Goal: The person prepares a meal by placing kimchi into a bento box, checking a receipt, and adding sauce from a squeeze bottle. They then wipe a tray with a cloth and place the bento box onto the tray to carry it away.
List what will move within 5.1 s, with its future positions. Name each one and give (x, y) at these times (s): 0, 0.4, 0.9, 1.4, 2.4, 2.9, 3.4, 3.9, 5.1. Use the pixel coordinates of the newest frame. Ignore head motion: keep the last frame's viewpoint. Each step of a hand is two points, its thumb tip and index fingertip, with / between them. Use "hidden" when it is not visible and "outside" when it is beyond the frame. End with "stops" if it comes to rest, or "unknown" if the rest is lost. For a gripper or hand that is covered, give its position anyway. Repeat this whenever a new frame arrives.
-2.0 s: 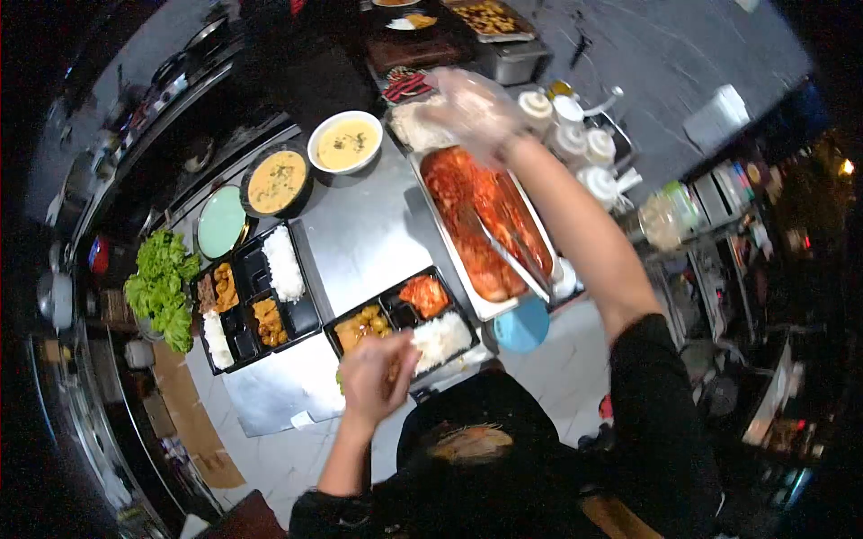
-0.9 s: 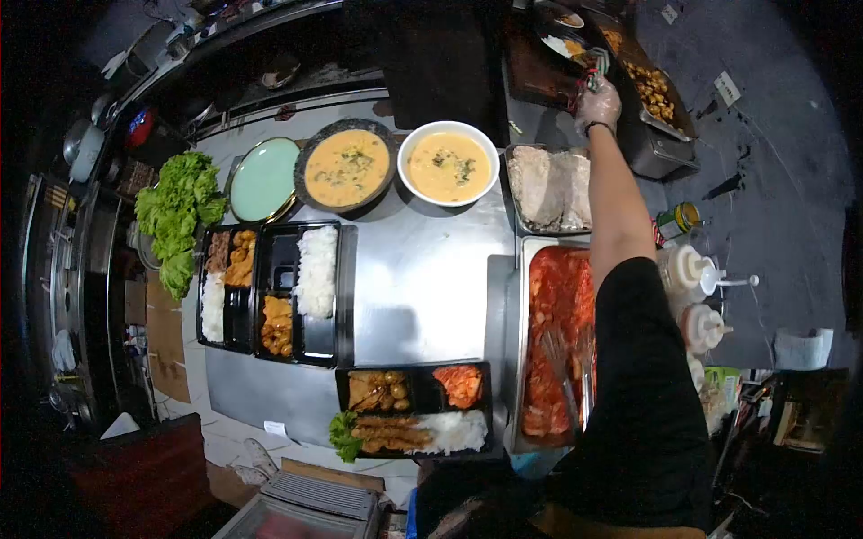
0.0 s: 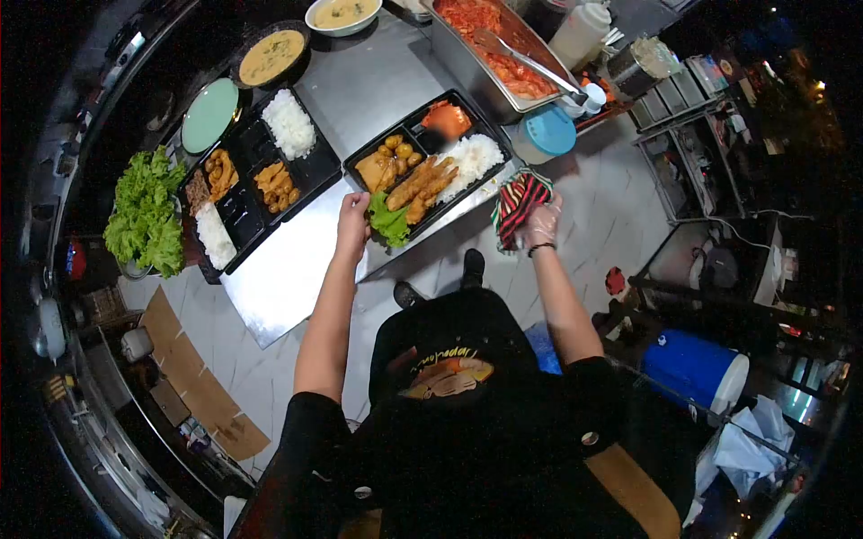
red and black striped cloth: (519, 205) (505, 191) (473, 224) (449, 135) (380, 82) stops
black bento box with fried shrimp, rice and kimchi: (426, 164) (428, 163) (426, 167) (410, 200) (412, 188) stops
plastic container with blue lid: (543, 135) (543, 135) (543, 135) (543, 135) (518, 180) (463, 199) (462, 111) (445, 106) (370, 151)
left hand: (365, 189)/(370, 191) (365, 184)/(364, 189) (367, 188)/(364, 191) (350, 230)/(348, 233) (448, 217)/(415, 191) (425, 257)/(395, 200) (341, 335)/(352, 329) (328, 353)/(332, 341) (339, 362)/(345, 356)
right hand: (534, 198)/(546, 186) (518, 185)/(526, 178) (471, 210)/(482, 188) (431, 115)/(437, 98) (526, 216)/(538, 155) (459, 209)/(500, 170) (443, 133)/(472, 95) (432, 131)/(454, 90) (370, 173)/(380, 131)

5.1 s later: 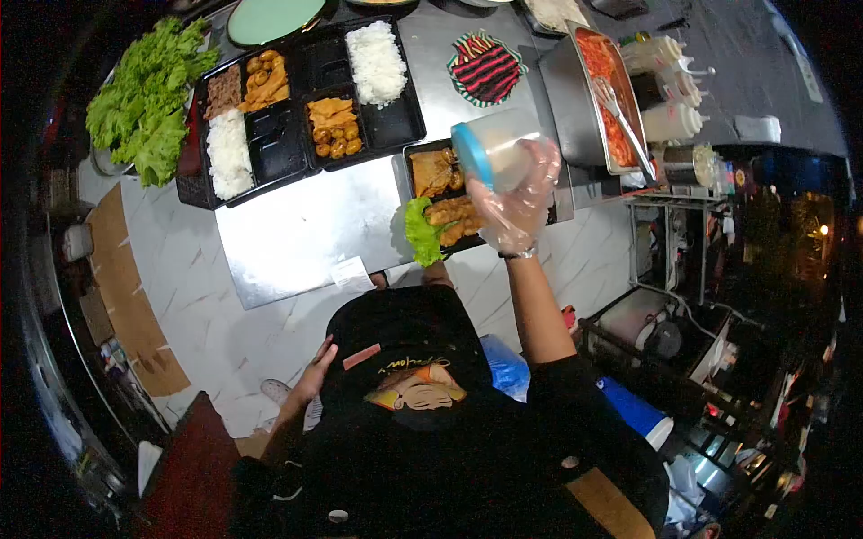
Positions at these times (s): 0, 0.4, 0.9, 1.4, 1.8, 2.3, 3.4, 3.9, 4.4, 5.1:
plastic container with blue lid: (496, 150) (541, 163) (692, 233) (743, 56) (583, 24) (544, 89) hidden hidden hidden (547, 94)
small black serving tray: hidden hidden hidden hidden hidden hidden hidden hidden (369, 265) (284, 420)
left hand: (333, 342)/(333, 334) (336, 337)/(336, 336) (378, 296)/(374, 292) (468, 226)/(456, 210) (456, 302)/(441, 297) (381, 250)/(373, 243) (461, 375)/(436, 376) (437, 366)/(414, 372) (414, 386)/(401, 387) (326, 502)/(304, 498)
right hand: (489, 173)/(532, 142) (528, 180)/(575, 157) (707, 250)/(690, 236) (754, 60)/(736, 43) (595, 15)/(560, 9) (556, 84)/(538, 85) (420, 212)/(420, 216) (370, 194)/(367, 182) (407, 266)/(409, 265) (396, 373)/(388, 359)

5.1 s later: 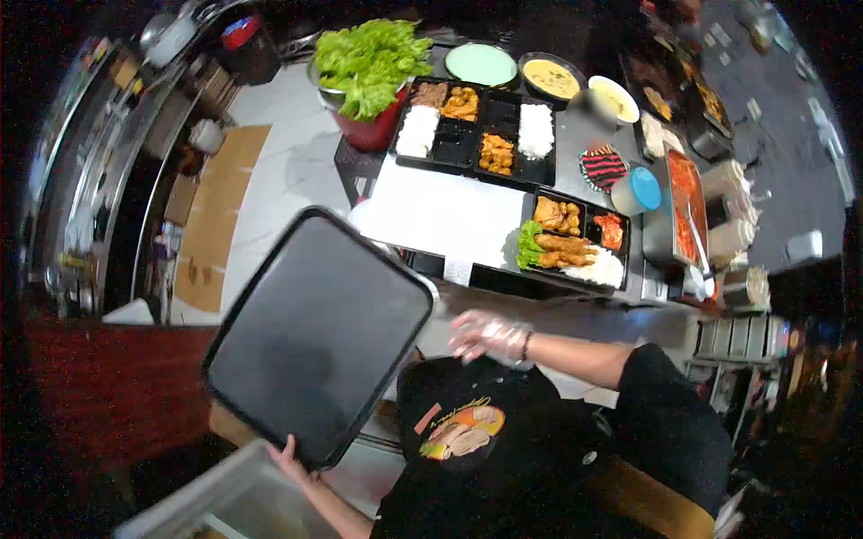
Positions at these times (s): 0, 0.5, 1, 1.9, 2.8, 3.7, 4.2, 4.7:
small black serving tray: (320, 337) (383, 263) (391, 266) (392, 272) (402, 255) (400, 264) stops
dark bowl of yellow soup: (550, 77) (550, 77) (550, 77) (552, 85) (518, 76) (559, 72) (555, 77) (551, 80)
left hand: (291, 431)/(269, 419) (292, 284)/(294, 280) (298, 278)/(300, 282) (298, 288)/(303, 296) (303, 272)/(311, 269) (303, 278)/(308, 276) (305, 273)/(309, 275) (305, 277)/(303, 280)
right hand: (457, 335)/(454, 327) (514, 222)/(525, 208) (569, 94)/(564, 97) (555, 103)/(562, 103) (550, 94)/(559, 93) (576, 94)/(580, 91) (572, 98)/(579, 94) (571, 105)/(579, 109)

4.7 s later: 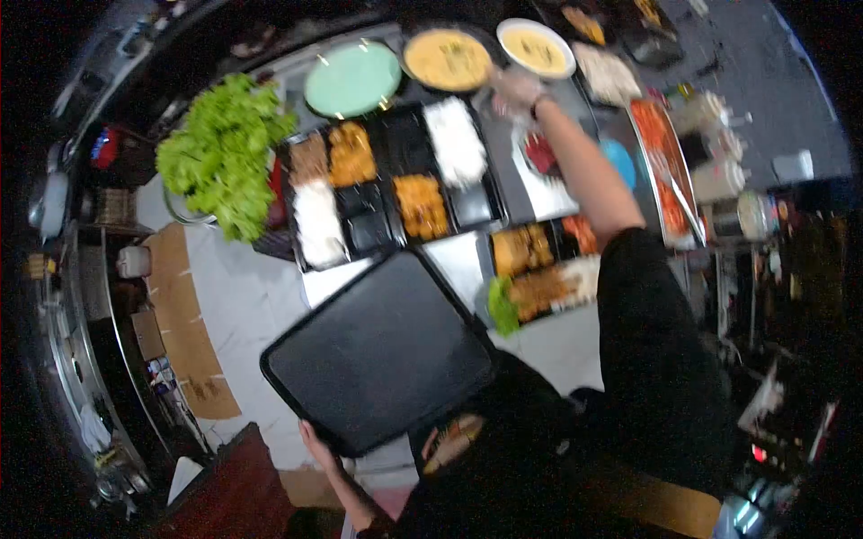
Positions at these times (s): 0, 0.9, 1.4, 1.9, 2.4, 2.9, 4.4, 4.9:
black bento box with fried shrimp, rice and kimchi: (546, 268) (551, 267) (578, 277) (513, 328) (466, 328) (462, 320) (557, 233) (556, 252)
small black serving tray: (379, 350) (384, 354) (410, 355) (458, 351) (501, 339) (500, 342) (367, 431) (403, 434)
left hand: (306, 419)/(304, 412) (302, 410)/(309, 401) (320, 405)/(325, 396) (377, 379)/(371, 365) (410, 379)/(404, 360) (413, 380)/(408, 361) (317, 516)/(306, 505) (393, 486)/(394, 483)
right hand: (489, 88)/(500, 84) (555, 300)/(555, 296) (590, 314)/(588, 310) (556, 353)/(558, 350) (483, 363)/(487, 363) (477, 359)/(480, 358) (558, 274)/(560, 273) (521, 362)/(523, 359)

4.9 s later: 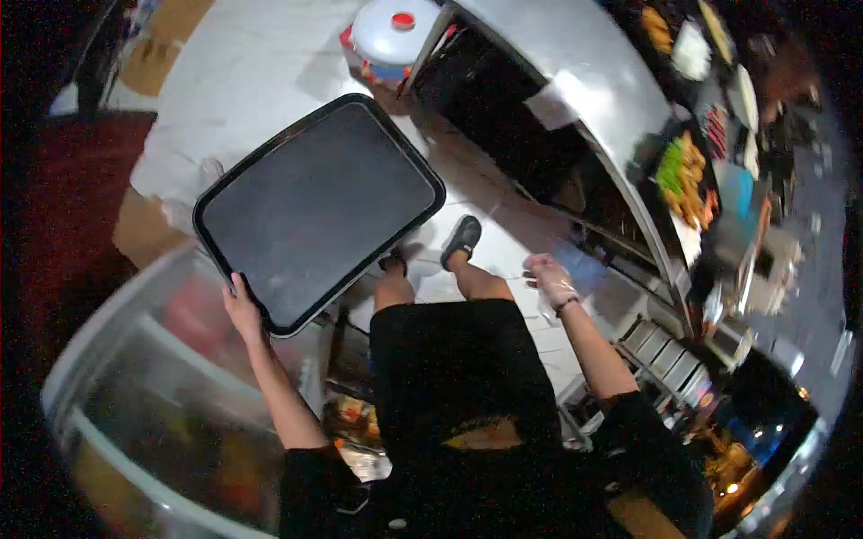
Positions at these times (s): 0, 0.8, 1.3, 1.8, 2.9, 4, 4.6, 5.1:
small black serving tray: (318, 213) (506, 138) (525, 105) hidden hidden hidden (527, 140) (501, 143)
large black textured serving tray: hidden hidden (478, 119) (478, 117) (480, 123) (479, 124) (440, 221) (341, 272)
left hand: (237, 272)/(238, 274) (418, 142)/(420, 138) (469, 134)/(456, 133) (476, 139)/(463, 141) (478, 143)/(471, 134) (480, 147)/(478, 140) (428, 284)/(420, 268) (337, 400)/(331, 402)
right hand: (534, 257)/(533, 257) (555, 155)/(555, 154) (544, 128)/(561, 129) (506, 134)/(505, 117) (514, 134)/(519, 127) (564, 146)/(555, 142) (575, 190)/(564, 185) (551, 174)/(545, 171)

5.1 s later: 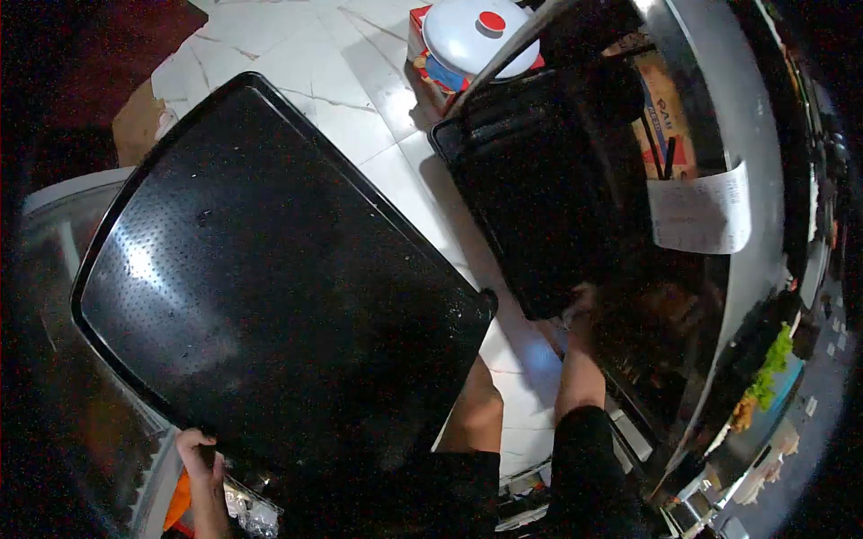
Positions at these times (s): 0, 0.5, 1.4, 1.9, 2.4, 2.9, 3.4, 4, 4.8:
red and black striped cloth: hidden (799, 309) (799, 309) (799, 309) (764, 286) (794, 293) hidden hidden hidden
small black serving tray: (539, 216) (599, 241) hidden hidden hidden hidden hidden hidden hidden
large black textured serving tray: (276, 290) (181, 316) outside hidden hidden hidden hidden outside hidden
left hand: (211, 440)/(203, 438) (129, 484)/(128, 485) (71, 151)/(112, 81) unknown
right hand: (582, 276)/(577, 269) (511, 423)/(488, 415) (702, 386)/(690, 355) unknown

